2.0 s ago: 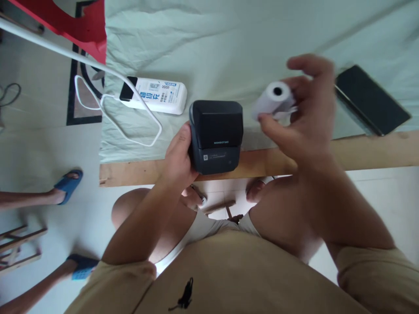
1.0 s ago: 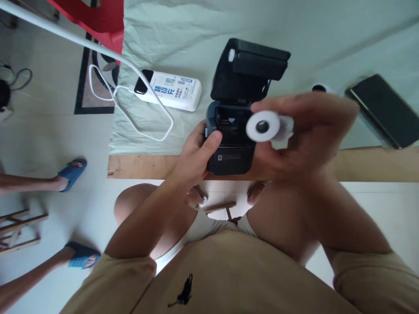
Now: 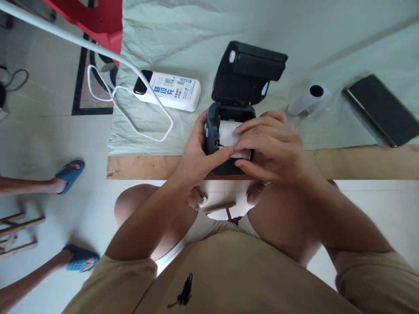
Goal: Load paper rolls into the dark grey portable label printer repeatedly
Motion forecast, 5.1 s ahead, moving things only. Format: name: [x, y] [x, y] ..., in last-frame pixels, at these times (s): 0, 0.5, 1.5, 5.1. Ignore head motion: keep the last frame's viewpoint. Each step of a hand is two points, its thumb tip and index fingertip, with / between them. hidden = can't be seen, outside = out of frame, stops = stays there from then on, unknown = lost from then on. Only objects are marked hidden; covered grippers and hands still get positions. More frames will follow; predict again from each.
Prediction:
thick white paper roll: [233, 135] [234, 141] [233, 152] [269, 119]
left hand: [234, 146]/[216, 111] [234, 151]/[216, 111] [202, 117]/[218, 122] [223, 133]/[217, 116]
right hand: [234, 158]/[241, 155] [298, 113]/[300, 70] [259, 132]/[256, 104] unknown

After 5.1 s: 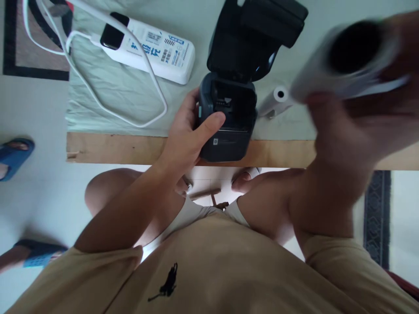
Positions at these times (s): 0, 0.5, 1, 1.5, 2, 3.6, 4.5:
thin white paper roll with wide black core: hidden [233, 115] [231, 122] [236, 145] [229, 143] [234, 119] [388, 49]
left hand: [222, 112]/[215, 92] [221, 112]/[214, 93] [232, 134]/[216, 92] [232, 135]/[217, 96] [227, 123]/[219, 104] [206, 91]/[218, 101] [223, 104]/[220, 95]

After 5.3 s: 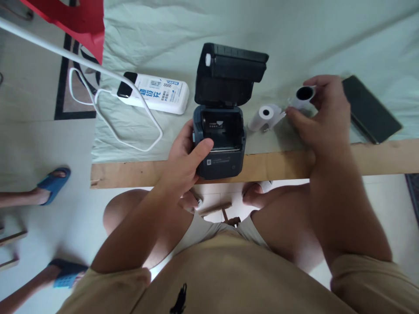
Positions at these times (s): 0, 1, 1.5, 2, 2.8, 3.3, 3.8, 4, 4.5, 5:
thick white paper roll: [263, 118] [273, 119] [225, 139] [225, 146] [224, 163] [223, 163] [224, 163] [225, 163] [225, 159] [223, 159]
black smartphone: [371, 110] [371, 110] [371, 110] [371, 110] [371, 110] [355, 105] [352, 107] [358, 110] stops
left hand: [213, 138]/[208, 123] [214, 139]/[207, 121] [210, 143]/[209, 123] [225, 165]/[208, 117] [216, 149]/[208, 123] [218, 146]/[208, 123] [217, 146]/[207, 122] [217, 145]/[209, 124] [194, 130]/[210, 118] [196, 122]/[204, 127]

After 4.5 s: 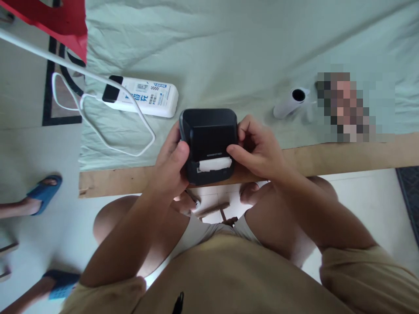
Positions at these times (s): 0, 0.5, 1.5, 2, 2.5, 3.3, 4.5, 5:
thick white paper roll: [215, 164] [214, 163] [212, 144] [224, 140] [264, 110] [247, 120] stops
thin white paper roll with wide black core: [290, 103] [290, 103] [290, 103] [290, 103] [290, 103] [290, 103] [206, 144] [213, 147]
left hand: [181, 137]/[199, 122] [184, 127]/[193, 131] [188, 131]/[199, 126] [193, 134]/[199, 123] [192, 132]/[196, 125] [190, 134]/[195, 126] [191, 137]/[196, 127] [214, 161]/[193, 117]
right hand: [223, 148]/[243, 144] [223, 147]/[249, 134] [221, 140]/[211, 118] [229, 144]/[216, 135] [249, 117]/[254, 102] unknown

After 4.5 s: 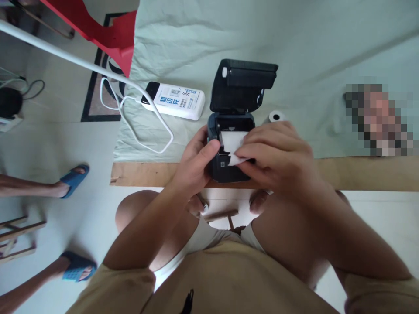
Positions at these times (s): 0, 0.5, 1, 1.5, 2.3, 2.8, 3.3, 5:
dark grey portable label printer: [231, 146] [235, 148] [237, 152] [236, 146] [227, 142] [231, 146] [229, 143] [229, 141]
thick white paper roll: [276, 118] [276, 118] [276, 118] [276, 118] [276, 118] [276, 118] [276, 118] [294, 131]
thin white paper roll with wide black core: [234, 144] [238, 147] [237, 172] [240, 164] [230, 139] [235, 139] [364, 55] hidden
left hand: [222, 136]/[222, 128] [238, 161]/[220, 119] [228, 149]/[226, 135] [207, 131]/[226, 126] [195, 118]/[214, 130] [223, 139]/[224, 134] [220, 136]/[221, 133] [221, 136]/[219, 131]
right hand: [235, 156]/[237, 157] [277, 120]/[290, 74] [249, 151]/[280, 166] [249, 147]/[271, 161] [270, 104]/[273, 112] [239, 139]/[240, 137] [344, 88]/[356, 46] [279, 139]/[286, 107]

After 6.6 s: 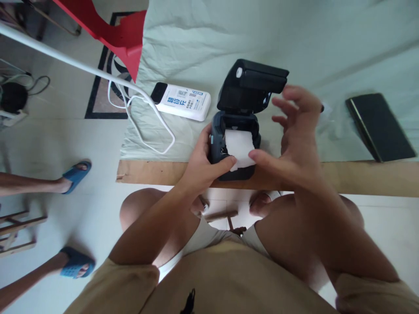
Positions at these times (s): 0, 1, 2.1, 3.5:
thick white paper roll: [239, 146] [240, 165] [236, 148] [277, 117]
left hand: [239, 158]/[219, 124] [234, 145]/[226, 130] [208, 127]/[216, 138] [226, 137]/[225, 134]
right hand: [245, 155]/[272, 101] [241, 151]/[241, 116] [281, 118]/[280, 113] [260, 128]/[266, 113]

